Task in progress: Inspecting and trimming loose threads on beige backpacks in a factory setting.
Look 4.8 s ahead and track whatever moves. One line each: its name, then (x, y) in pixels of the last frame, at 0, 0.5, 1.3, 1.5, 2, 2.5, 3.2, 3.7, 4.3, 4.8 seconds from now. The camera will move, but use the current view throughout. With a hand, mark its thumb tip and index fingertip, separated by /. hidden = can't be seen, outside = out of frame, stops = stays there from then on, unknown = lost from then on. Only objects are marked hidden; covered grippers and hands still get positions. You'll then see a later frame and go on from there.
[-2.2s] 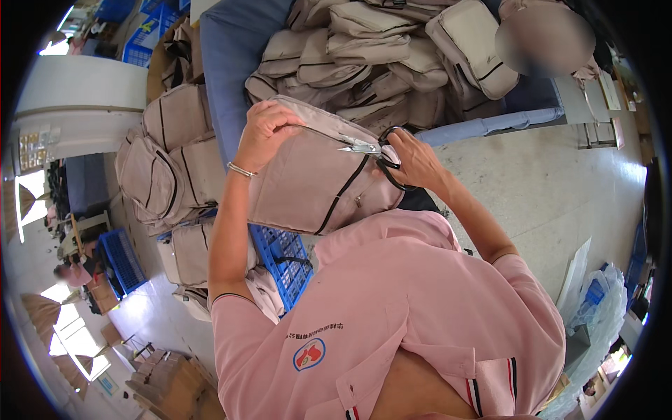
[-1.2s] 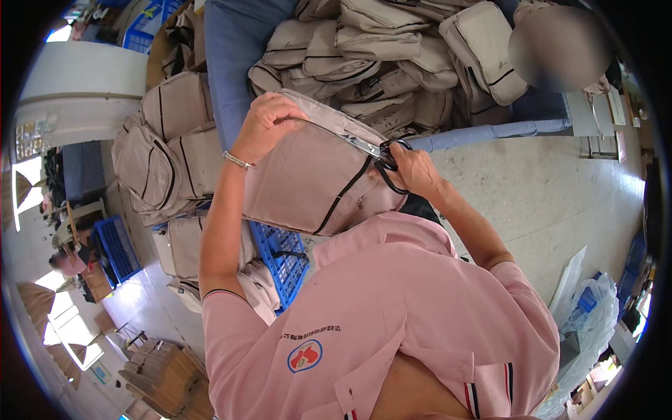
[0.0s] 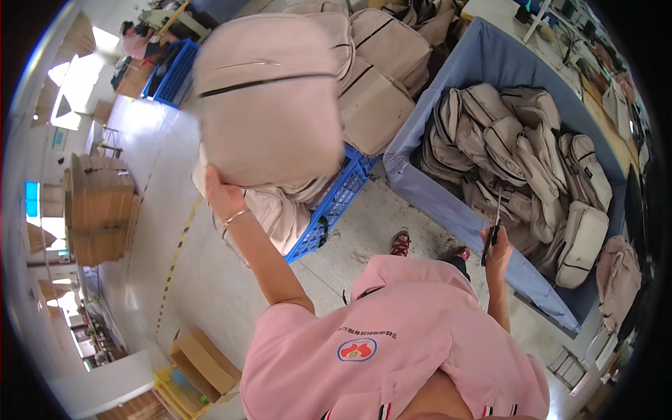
black-handled metal scissors: (494, 231) (490, 243) (574, 271) (575, 251) (571, 238) (587, 234) (511, 246) (502, 255) (493, 245) (488, 245)
beige backpack: (270, 103) (276, 153) (298, 150) stops
beige backpack: (581, 244) (581, 244) (581, 244) (581, 244) (581, 237) (580, 201) (460, 211) stops
left hand: (213, 163)/(214, 158) (268, 157)/(258, 148) unknown
right hand: (483, 231)/(493, 236) (486, 256)/(495, 259) (566, 263)/(565, 277) (566, 255)/(571, 263) (568, 249)/(574, 249) (578, 235)/(585, 236) (497, 245)/(502, 251) (490, 258)/(492, 268) (486, 249)/(489, 260) (483, 247)/(481, 261)

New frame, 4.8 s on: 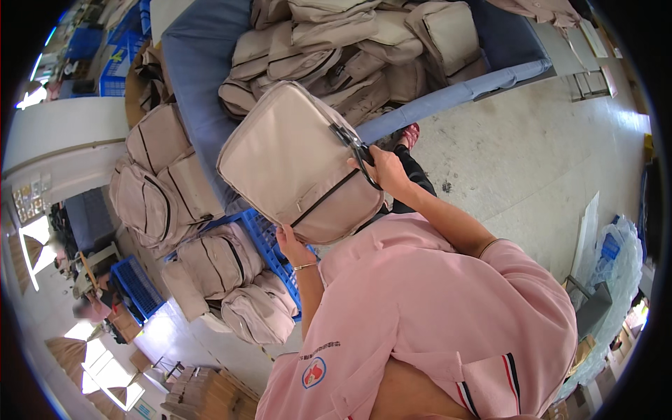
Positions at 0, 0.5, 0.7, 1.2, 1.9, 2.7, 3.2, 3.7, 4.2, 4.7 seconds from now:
black-handled metal scissors: (357, 150) (391, 131) (400, 117) (386, 122) (361, 120) (368, 127) (363, 124) (365, 116) (373, 113) (395, 114)
beige backpack: (300, 163) (242, 193) (207, 193) (302, 155) (303, 151) (302, 153) (304, 152) (307, 159) (307, 159) (283, 145)
left hand: (284, 223)/(284, 220) (221, 250)/(219, 245) (186, 270)/(181, 262) (283, 101)/(285, 100) (294, 94)/(297, 96) (299, 95)/(301, 97) (301, 97)/(305, 98) (293, 97)/(292, 92) (253, 210)/(259, 205) (208, 152)/(212, 154)
right hand: (351, 162)/(374, 163) (379, 133)/(388, 146) (387, 116)/(395, 130) (383, 134)/(398, 128) (365, 139)/(386, 116) (370, 146)/(391, 131) (366, 145)/(388, 130) (363, 134)/(385, 125) (364, 129)/(387, 126) (383, 128)/(391, 135)

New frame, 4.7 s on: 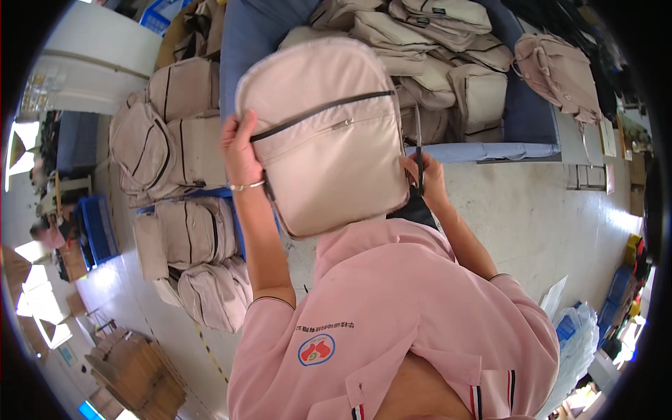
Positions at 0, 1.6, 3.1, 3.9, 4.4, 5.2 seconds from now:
black-handled metal scissors: (419, 150) (413, 185) (408, 161) (406, 159) (418, 159) (436, 142)
beige backpack: (323, 139) (351, 158) (354, 156) (353, 155) (345, 152) (303, 148)
left hand: (250, 116)/(252, 120) (385, 125)/(393, 117) (382, 118)/(381, 117) (385, 118)/(387, 111) (297, 168)/(293, 168) (291, 209)/(287, 202)
right hand: (405, 158)/(408, 167) (411, 198)/(419, 195) (402, 173)/(422, 173) (400, 172)/(419, 174) (408, 162)/(419, 173) (425, 139)/(425, 147)

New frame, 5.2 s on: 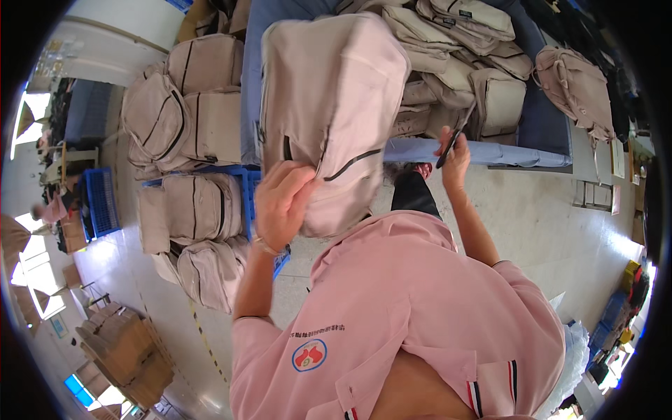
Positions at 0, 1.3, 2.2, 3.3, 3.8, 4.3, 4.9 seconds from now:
black-handled metal scissors: (455, 136) (442, 140) (437, 153) (422, 142) (424, 139) (421, 138) (429, 140)
beige backpack: (331, 121) (413, 113) (434, 111) (410, 109) (399, 116) (389, 114) (385, 120)
left hand: (312, 181)/(308, 174) (396, 95)/(396, 92) (390, 107)/(392, 105) (387, 104)/(390, 96) (393, 107)/(398, 98) (397, 112)/(398, 101) (400, 106)/(398, 105)
right hand: (444, 132)/(443, 140) (436, 152)/(456, 150) (431, 169)/(449, 158) (416, 156)/(436, 154) (416, 152)/(437, 153) (413, 149)/(435, 153) (421, 158)/(445, 152)

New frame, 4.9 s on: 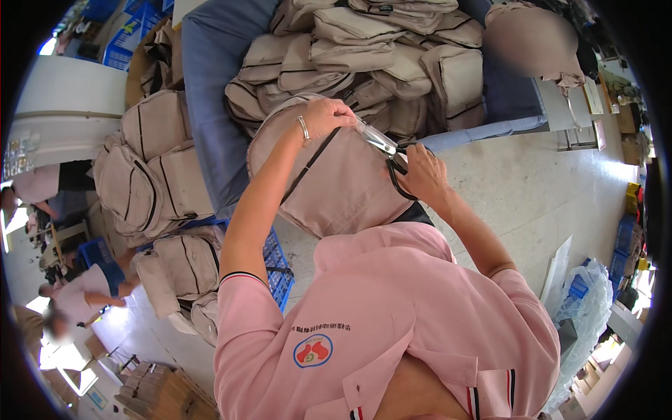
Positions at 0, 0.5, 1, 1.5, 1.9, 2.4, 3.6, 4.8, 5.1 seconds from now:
black-handled metal scissors: (391, 151) (379, 143) (389, 139) (383, 120) (330, 148) (313, 143) (442, 111) (384, 43) (310, 65)
beige backpack: (331, 170) (329, 170) (322, 173) (317, 170) (182, 266) stops
beige backpack: (355, 25) (355, 25) (355, 25) (355, 25) (355, 25) (355, 25) (353, 28) (303, 63) (240, 131)
left hand: (353, 124)/(350, 122) (354, 115)/(352, 114) (269, 189)/(263, 192) (314, 210)/(313, 210) (211, 308)/(211, 302) (225, 276)/(211, 284) (355, 51)/(358, 58) (343, 61)/(354, 75) (312, 157)/(331, 167)
right hand: (386, 172)/(411, 158) (377, 164)/(402, 155) (385, 149)/(403, 145) (367, 119)/(369, 133) (303, 141)/(313, 151) (315, 149)/(313, 156) (433, 117)/(449, 124) (368, 53)/(374, 64) (305, 90)/(297, 79)

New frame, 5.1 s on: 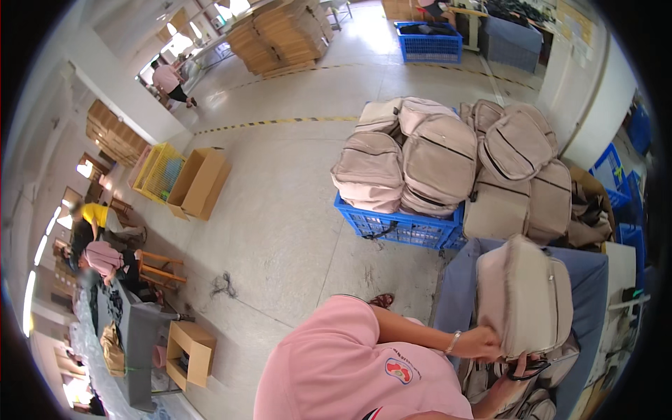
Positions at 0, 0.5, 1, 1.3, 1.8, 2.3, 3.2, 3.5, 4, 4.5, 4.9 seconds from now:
black-handled metal scissors: (533, 366) (490, 363) (465, 389) (459, 390) (397, 398) (406, 388) (403, 390) (402, 390) (401, 389) (441, 393) (403, 358)
beige backpack: (525, 299) (485, 302) (469, 315) (459, 327) (452, 330) (449, 327) (450, 326) (451, 326) (452, 325) (457, 330) (452, 325)
left hand: (497, 356)/(484, 362) (460, 289)/(453, 265) (428, 327)/(429, 318) (435, 304)/(436, 300) (428, 302)/(433, 299) (429, 299)/(431, 296) (428, 299)/(432, 294) (428, 299)/(432, 295) (428, 298)/(431, 295) (429, 299)/(435, 292) (449, 272)/(440, 272)
right hand: (524, 358)/(530, 354) (484, 360)/(491, 356) (456, 390)/(464, 395) (444, 381)/(445, 389) (400, 394)/(390, 402) (402, 381)/(392, 393) (400, 381)/(388, 392) (399, 382)/(388, 394) (399, 382)/(387, 394) (437, 383)/(427, 390) (398, 356)/(399, 360)

